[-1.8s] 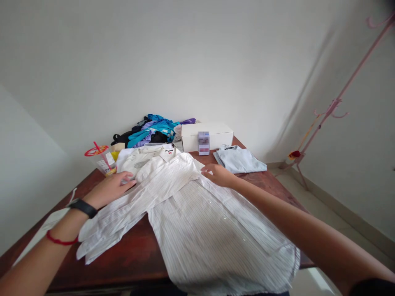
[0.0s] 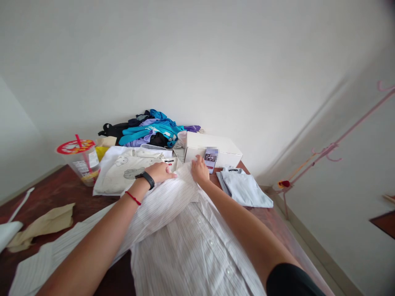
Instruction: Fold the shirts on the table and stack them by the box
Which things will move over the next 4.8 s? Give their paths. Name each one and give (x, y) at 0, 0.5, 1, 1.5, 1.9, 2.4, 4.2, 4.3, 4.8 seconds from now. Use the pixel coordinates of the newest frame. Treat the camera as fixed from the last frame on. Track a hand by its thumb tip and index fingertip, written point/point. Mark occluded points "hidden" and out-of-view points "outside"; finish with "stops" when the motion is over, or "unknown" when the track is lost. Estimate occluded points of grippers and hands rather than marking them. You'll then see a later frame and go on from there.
white striped long-sleeved shirt: (182, 230) (181, 237) (183, 240) (184, 250) (186, 256) (203, 275) (194, 247) (191, 245) (188, 240)
left hand: (176, 177)/(168, 176) (171, 181)/(167, 176) (170, 192)/(170, 177) (115, 223)/(132, 198) (120, 209)/(131, 207) (203, 228)/(207, 216) (197, 179)/(195, 180) (198, 178)/(195, 180) (204, 181)/(199, 178)
right hand: (195, 162)/(196, 158) (180, 199)/(184, 181) (178, 203)/(184, 181) unknown

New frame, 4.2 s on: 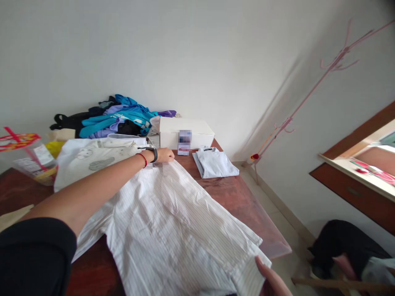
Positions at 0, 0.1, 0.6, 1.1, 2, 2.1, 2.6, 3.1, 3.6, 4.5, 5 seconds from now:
white striped long-sleeved shirt: (170, 218) (167, 217) (164, 214) (162, 213) (164, 216) (162, 216) (159, 216) (159, 215) (166, 214) (162, 211) (167, 211)
left hand: (171, 162)/(170, 164) (172, 162)/(169, 164) (179, 163)/(174, 161) (172, 159)/(171, 152) (172, 181)/(164, 170) (171, 182)/(164, 170) (167, 189)/(165, 171) (170, 178)/(170, 173) (178, 174)/(175, 162) (205, 214)/(208, 195) (231, 245)/(231, 217)
right hand: (259, 259)/(247, 241) (251, 256)/(242, 253) (250, 245)/(248, 261) (251, 245)/(265, 275) (162, 154)/(165, 157) (159, 154)/(163, 156) (160, 154)/(161, 156) (175, 162)/(171, 162) (203, 218)/(200, 198) (248, 235)/(243, 220) (250, 229)/(255, 236)

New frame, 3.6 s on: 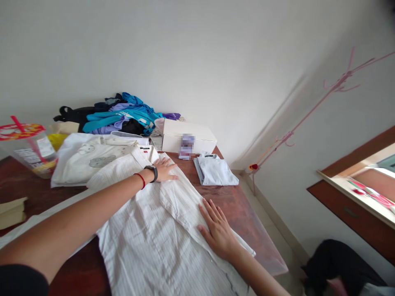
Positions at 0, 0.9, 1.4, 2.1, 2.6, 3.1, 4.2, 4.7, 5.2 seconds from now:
white striped long-sleeved shirt: (162, 218) (159, 216) (164, 216) (163, 218) (162, 220) (162, 224) (162, 224) (162, 233) (147, 238)
left hand: (177, 177)/(176, 165) (203, 222)/(207, 203) (228, 258)/(229, 228) (226, 257)/(228, 230) (227, 258)/(227, 230) (228, 260)/(228, 231) (229, 261)/(229, 231) (60, 262)/(51, 233) (21, 265)/(33, 257)
right hand: (200, 226)/(198, 205) (244, 249)/(240, 232) (247, 243)/(252, 250) (264, 263)/(253, 247) (257, 260)/(258, 257) (261, 255)/(261, 259) (260, 254)/(264, 260) (240, 255)/(238, 253) (153, 236)/(151, 228)

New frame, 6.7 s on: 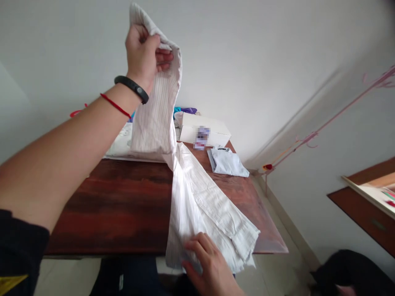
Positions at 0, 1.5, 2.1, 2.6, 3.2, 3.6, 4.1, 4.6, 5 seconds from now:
white striped long-sleeved shirt: (196, 201) (198, 195) (197, 196) (197, 196) (198, 203) (200, 206) stops
left hand: (144, 33)/(155, 47) (167, 190)/(161, 179) (177, 179)/(171, 170) (187, 185)/(185, 178) outside/(213, 281) (211, 287)/(212, 290) (216, 295)/outside (221, 289)/(227, 270) (230, 287)/(234, 269)
right hand: (188, 263)/(184, 251) (191, 257)/(197, 261) (225, 257)/(228, 256) (224, 262)/(232, 252) (227, 274)/(229, 274) (228, 280)/(230, 272) outside outside outside/(224, 294)

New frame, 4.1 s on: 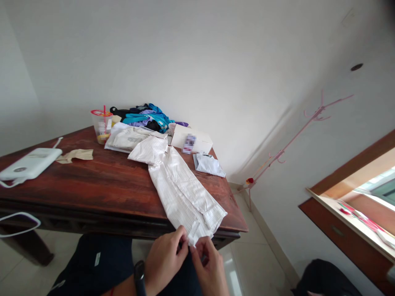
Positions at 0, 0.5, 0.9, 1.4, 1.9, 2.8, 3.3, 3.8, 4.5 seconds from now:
left hand: (184, 242)/(185, 246) (188, 235)/(195, 227) (194, 231)/(199, 223) (196, 230)/(201, 225) (198, 235)/(202, 236) (156, 166)/(160, 167) (163, 164)/(161, 162) (173, 162)/(169, 161) (170, 192)/(178, 180)
right hand: (192, 247)/(195, 253) (197, 245)/(195, 252) (190, 243)/(190, 242) (195, 245)/(188, 238) (192, 244)/(188, 239) (193, 222)/(192, 226) (197, 219)/(196, 224) (202, 219)/(198, 223) (204, 216)/(201, 220)

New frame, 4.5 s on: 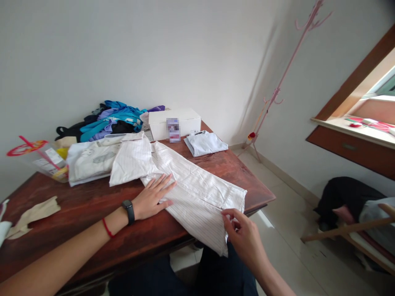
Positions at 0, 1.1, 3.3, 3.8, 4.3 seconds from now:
white striped long-sleeved shirt: (182, 185) (177, 187) (179, 183) (176, 180) (176, 180)
left hand: (172, 202)/(177, 183) (173, 212)/(176, 185) (127, 158)/(128, 150) (128, 148)/(120, 154) (163, 186)/(165, 169)
right hand: (223, 216)/(221, 217) (146, 155)/(146, 154) unknown

